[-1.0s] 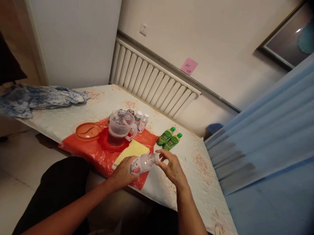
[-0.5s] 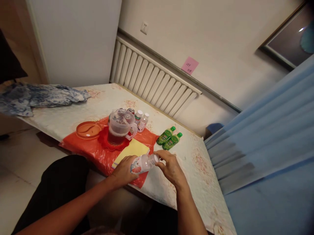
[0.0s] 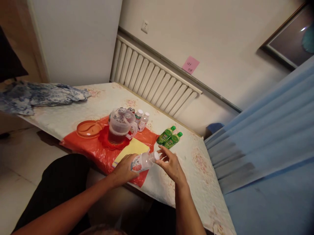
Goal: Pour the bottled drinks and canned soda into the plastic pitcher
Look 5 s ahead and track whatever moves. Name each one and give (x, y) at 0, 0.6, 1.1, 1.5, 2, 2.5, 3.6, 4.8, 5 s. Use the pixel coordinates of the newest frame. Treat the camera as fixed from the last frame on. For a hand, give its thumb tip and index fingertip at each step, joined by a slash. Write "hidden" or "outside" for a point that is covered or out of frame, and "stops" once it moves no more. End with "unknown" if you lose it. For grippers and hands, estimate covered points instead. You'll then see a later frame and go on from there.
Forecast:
clear bottle with pink peach label: (144, 162) (144, 160) (149, 165) (161, 169) (177, 162) (179, 150) stops
white cap of peach bottle: (156, 156) (154, 151) (159, 154) (174, 159) (189, 157) (186, 145) (184, 143) stops
left hand: (136, 172)/(140, 160) (140, 172)/(142, 158) (145, 177)/(148, 162) (141, 164)/(142, 157) (137, 156)/(138, 150) stops
right hand: (155, 158)/(157, 147) (152, 164)/(157, 149) (146, 174)/(148, 162) (160, 174)/(162, 168) (176, 165)/(178, 163) (177, 152)/(180, 150) (172, 151)/(174, 152) (171, 152)/(175, 152) (171, 154)/(176, 153)

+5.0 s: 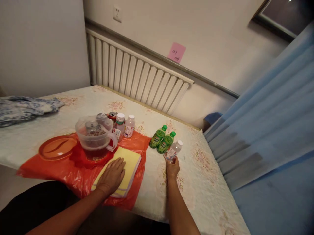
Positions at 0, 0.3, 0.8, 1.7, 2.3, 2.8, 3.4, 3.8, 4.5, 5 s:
clear bottle with yellow lemon label: (129, 127) (129, 127) (129, 127) (129, 127) (129, 127) (129, 127) (129, 127) (133, 131) (131, 163) (127, 163)
white cap of lemon bottle: (132, 117) (132, 117) (132, 117) (132, 117) (132, 117) (132, 117) (132, 117) (130, 127) (126, 154) hidden
left hand: (123, 169)/(126, 163) (123, 169)/(126, 162) (123, 169)/(126, 163) (123, 169)/(126, 162) (123, 169)/(126, 163) (124, 164)/(127, 164) (123, 165)/(128, 166) (124, 163)/(129, 156) (123, 176)/(129, 156) (114, 179)/(122, 159)
right hand: (167, 158)/(173, 155) (168, 163)/(173, 159) (169, 161)/(173, 158) (170, 159)/(171, 157) (166, 169)/(166, 167) (159, 172)/(159, 169) (130, 123)/(129, 113) (138, 128)/(133, 125) (123, 155)/(120, 152) (129, 147)/(132, 146)

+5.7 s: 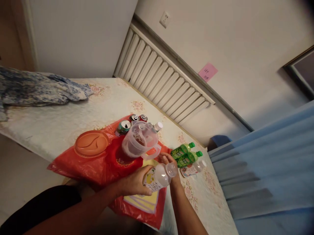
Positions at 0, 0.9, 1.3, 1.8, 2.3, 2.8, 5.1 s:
clear bottle with yellow lemon label: (159, 176) (156, 181) (153, 167) (148, 152) stops
clear plastic pitcher: (139, 142) (155, 139) (188, 151) (194, 171) (188, 169) (186, 166) (188, 166)
left hand: (149, 196)/(156, 171) (143, 202)/(155, 177) (143, 184)/(153, 163) (142, 165)/(146, 146) (141, 164)/(146, 145) stops
right hand: (163, 156)/(160, 155) (179, 137)/(181, 149) (215, 143)/(220, 158) (222, 155)/(228, 172) (213, 148)/(219, 162) (206, 143)/(214, 156) (203, 142)/(213, 153)

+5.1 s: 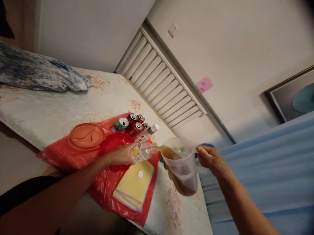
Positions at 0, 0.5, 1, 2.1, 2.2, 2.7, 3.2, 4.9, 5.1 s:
clear bottle with yellow lemon label: (142, 152) (142, 153) (142, 153) (142, 149) (141, 148) (142, 170) (145, 183) (152, 187) (152, 183)
clear plastic pitcher: (181, 166) (181, 167) (178, 167) (171, 162) (170, 160) (159, 144) (138, 137) (135, 139) (135, 139)
white cap of lemon bottle: (140, 174) (140, 174) (140, 174) (140, 174) (140, 174) hidden hidden (155, 174) (170, 173)
left hand: (133, 162)/(142, 145) (134, 162)/(142, 146) (134, 162)/(141, 146) (134, 161)/(140, 144) (134, 161)/(140, 145) (128, 189)/(142, 166) (126, 203)/(142, 179) (137, 202)/(150, 183) (141, 196)/(150, 180)
right hand: (196, 146)/(202, 158) (195, 146)/(201, 158) (194, 148)/(200, 159) (193, 151)/(196, 165) (194, 150)/(195, 164) (181, 145)/(181, 156) (158, 140)/(158, 150) (156, 177)/(156, 172) (163, 179)/(165, 173)

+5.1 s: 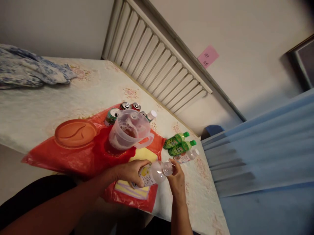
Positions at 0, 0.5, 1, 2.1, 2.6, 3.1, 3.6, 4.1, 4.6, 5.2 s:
clear bottle with yellow lemon label: (153, 174) (156, 168) (156, 168) (155, 169) (157, 167) (168, 170) (196, 185) (198, 177) (195, 166) (191, 164)
white cap of lemon bottle: (172, 162) (178, 164) (177, 162) (171, 163) (173, 161) (190, 165) (219, 187) (217, 178) (210, 165) (205, 161)
left hand: (142, 188)/(152, 170) (145, 179)/(155, 164) (145, 178)/(158, 164) (145, 179)/(157, 166) (147, 179)/(157, 163) (150, 174)/(153, 158) (145, 170)/(146, 162) (145, 167)/(144, 161) stops
right hand: (165, 168)/(168, 161) (175, 169)/(176, 158) (175, 165)/(175, 156) (168, 162)/(169, 160) (152, 177)/(156, 166) (165, 177)/(169, 171) (194, 187)/(195, 185) (197, 179)/(198, 179) (193, 169)/(195, 167) (186, 170)/(188, 168)

